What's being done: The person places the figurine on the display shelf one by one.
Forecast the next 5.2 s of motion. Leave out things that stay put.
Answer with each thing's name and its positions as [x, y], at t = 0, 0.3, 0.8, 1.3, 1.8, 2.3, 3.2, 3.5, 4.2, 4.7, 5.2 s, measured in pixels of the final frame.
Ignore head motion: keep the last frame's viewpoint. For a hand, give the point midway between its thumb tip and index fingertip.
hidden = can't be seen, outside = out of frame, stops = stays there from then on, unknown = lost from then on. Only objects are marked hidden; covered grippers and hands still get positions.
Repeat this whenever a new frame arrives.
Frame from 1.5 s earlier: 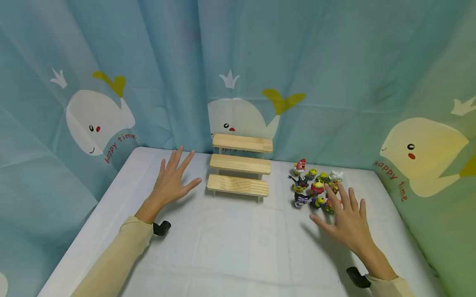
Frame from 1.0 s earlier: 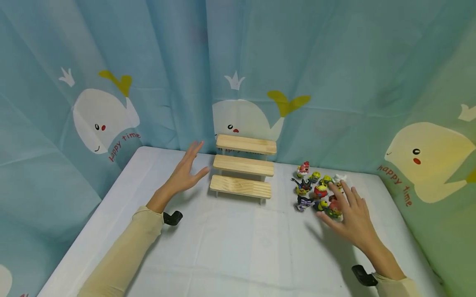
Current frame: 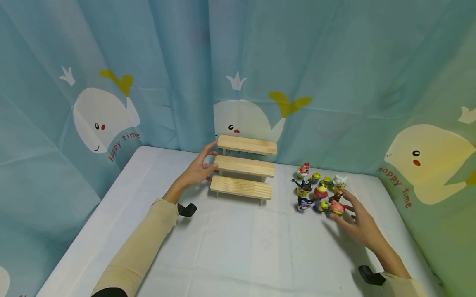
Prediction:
pink-hooded green figurine: [336, 210] [336, 210] [337, 209] [337, 209] [337, 209] [342, 202] [342, 187] [343, 185] [323, 166] [292, 149] [268, 137]
right hand: [345, 202] [346, 204] [344, 207] [344, 207] [344, 208] [350, 201] [349, 187] [351, 185] [330, 166] [300, 148] [276, 137]

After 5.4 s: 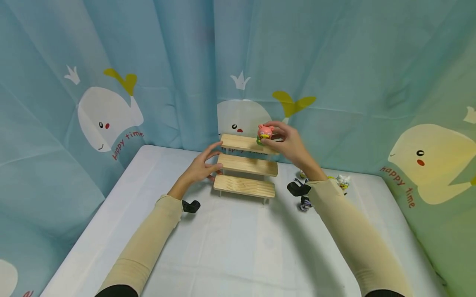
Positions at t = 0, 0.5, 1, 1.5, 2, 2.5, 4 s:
pink-hooded green figurine: [264, 134] [244, 130] [236, 131] stops
right hand: [271, 133] [251, 130] [243, 130] [240, 131] [241, 132] [242, 132] [288, 149]

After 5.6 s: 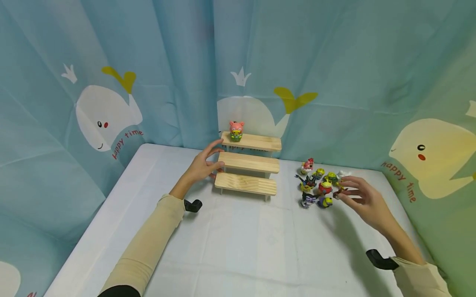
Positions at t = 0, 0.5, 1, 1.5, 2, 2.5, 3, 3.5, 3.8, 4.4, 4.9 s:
small green and blue figurine: [326, 202] [326, 202] [326, 202] [326, 202] [326, 202] [328, 202] [339, 196] [350, 176] [349, 173] [337, 166] [312, 150]
right hand: [349, 188] [341, 198] [337, 202] [337, 202] [336, 202] [339, 201] [350, 195] [363, 177] [362, 173] [350, 164] [324, 148]

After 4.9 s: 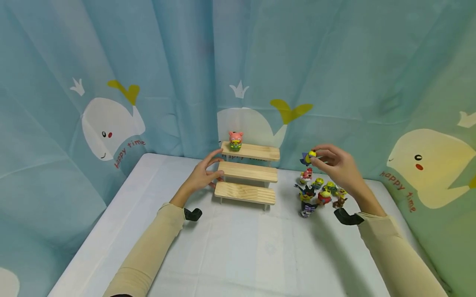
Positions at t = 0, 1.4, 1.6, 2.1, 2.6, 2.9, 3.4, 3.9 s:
small green and blue figurine: [309, 158] [253, 145] stops
right hand: [321, 156] [264, 142] stops

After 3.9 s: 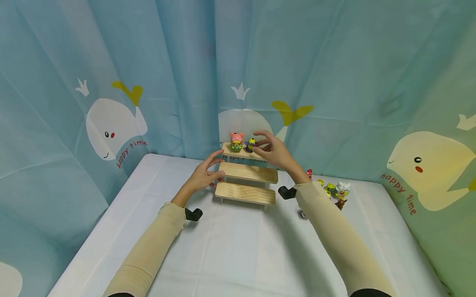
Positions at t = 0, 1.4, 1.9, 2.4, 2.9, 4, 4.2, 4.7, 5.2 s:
right hand: [262, 142] [323, 176] [337, 188] [337, 192] [334, 197] [318, 207] stops

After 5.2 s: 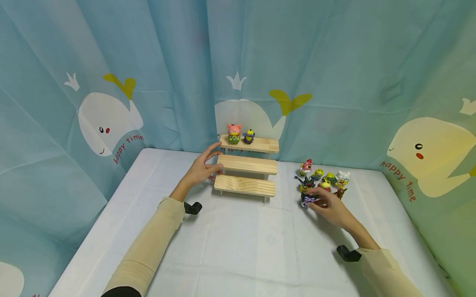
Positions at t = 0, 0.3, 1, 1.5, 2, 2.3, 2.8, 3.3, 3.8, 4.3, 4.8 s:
black and purple figurine: [306, 200] [307, 200] [307, 200] [315, 196] [323, 186] [324, 183] [321, 175] [307, 161] [289, 145] [276, 138] [268, 137]
right hand: [315, 200] [315, 200] [316, 200] [324, 194] [333, 185] [335, 182] [330, 175] [316, 159] [298, 143] [284, 136] [277, 134]

